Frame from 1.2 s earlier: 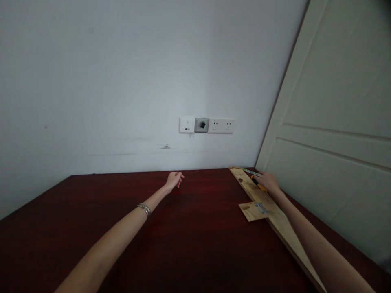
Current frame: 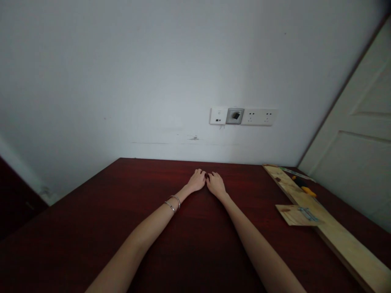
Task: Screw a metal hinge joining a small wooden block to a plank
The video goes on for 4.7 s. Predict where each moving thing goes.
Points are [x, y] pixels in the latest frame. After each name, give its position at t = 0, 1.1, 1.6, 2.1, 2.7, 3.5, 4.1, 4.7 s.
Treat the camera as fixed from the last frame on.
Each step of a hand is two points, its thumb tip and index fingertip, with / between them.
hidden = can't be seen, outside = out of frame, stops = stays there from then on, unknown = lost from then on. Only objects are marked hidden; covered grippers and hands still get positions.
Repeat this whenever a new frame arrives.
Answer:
wooden plank with hinged block: [320, 216] [320, 216] [320, 216] [320, 216] [320, 216] [320, 216] [349, 241] [346, 237]
left hand: [204, 177]/[206, 176] [204, 178]/[206, 176] [205, 178]/[206, 176] [205, 178]/[206, 177] [205, 178]/[207, 177] [217, 173]/[218, 170] [311, 229]/[303, 207] [302, 228]/[301, 211]
right hand: [208, 178]/[208, 175] [208, 178]/[209, 175] [208, 179]/[208, 175] [209, 180]/[208, 175] [209, 180]/[208, 175] [258, 182]/[256, 169] [341, 251]/[355, 233] [344, 255]/[350, 244]

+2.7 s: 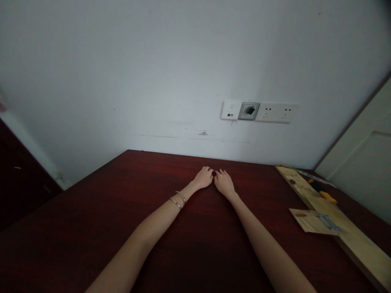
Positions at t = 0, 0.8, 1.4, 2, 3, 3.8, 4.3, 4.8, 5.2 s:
wooden plank with hinged block: [341, 223] [341, 223] [373, 253] [370, 249] [318, 234] [233, 215] [223, 214] [219, 212] [222, 216]
left hand: [212, 175]/[214, 173] [225, 170]/[226, 167] [330, 237]/[321, 213] [318, 235]/[318, 217] [274, 221]/[275, 200] [209, 209]/[214, 192] [199, 206]/[207, 192] [196, 208]/[206, 191] [199, 201]/[203, 183]
right hand: [216, 177]/[215, 171] [271, 182]/[270, 168] [365, 265]/[384, 247] [369, 270]/[376, 259] [318, 254]/[332, 234] [228, 230]/[251, 210] [214, 231]/[234, 209] [207, 231]/[227, 208] [244, 193]/[251, 182]

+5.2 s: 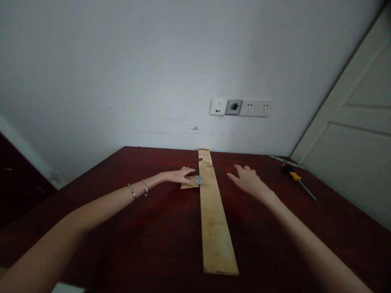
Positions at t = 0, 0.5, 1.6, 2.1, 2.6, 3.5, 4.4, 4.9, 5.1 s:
yellow and black screwdriver: [296, 177] hidden hidden [266, 146] [223, 152] [212, 153] [208, 156] stops
left hand: [193, 185]/[196, 171] [193, 160]/[194, 159] [189, 165]/[194, 164] [191, 166]/[195, 165] [201, 165]/[200, 169] [196, 169]/[198, 167] [196, 192]/[200, 177] stops

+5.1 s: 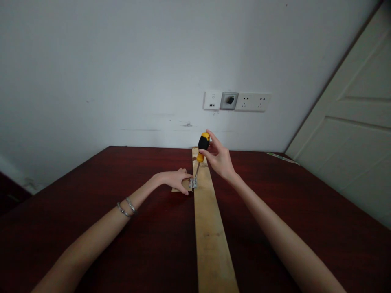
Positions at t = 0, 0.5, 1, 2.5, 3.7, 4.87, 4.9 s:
right hand: [202, 151]/[207, 130] [200, 151]/[205, 131] [199, 153]/[202, 132] [194, 153]/[196, 133] [189, 150]/[188, 140] [192, 149]/[188, 141] [193, 149]/[187, 141]

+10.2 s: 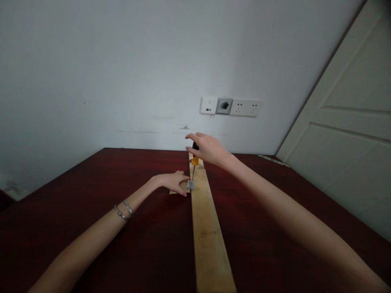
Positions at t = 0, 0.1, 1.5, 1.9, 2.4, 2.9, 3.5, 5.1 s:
yellow and black screwdriver: [195, 160] [195, 160] [218, 164] [217, 180] [215, 182] stops
left hand: [187, 198]/[191, 180] [187, 198]/[191, 181] [187, 198]/[191, 179] [187, 189]/[190, 178] [190, 182]/[190, 180] [191, 183]/[192, 183] [191, 182]/[191, 183] [187, 173]/[187, 173]
right hand: [189, 148]/[186, 138] [190, 149]/[186, 137] [212, 147]/[214, 147] [210, 169]/[211, 167] [207, 170]/[208, 169] stops

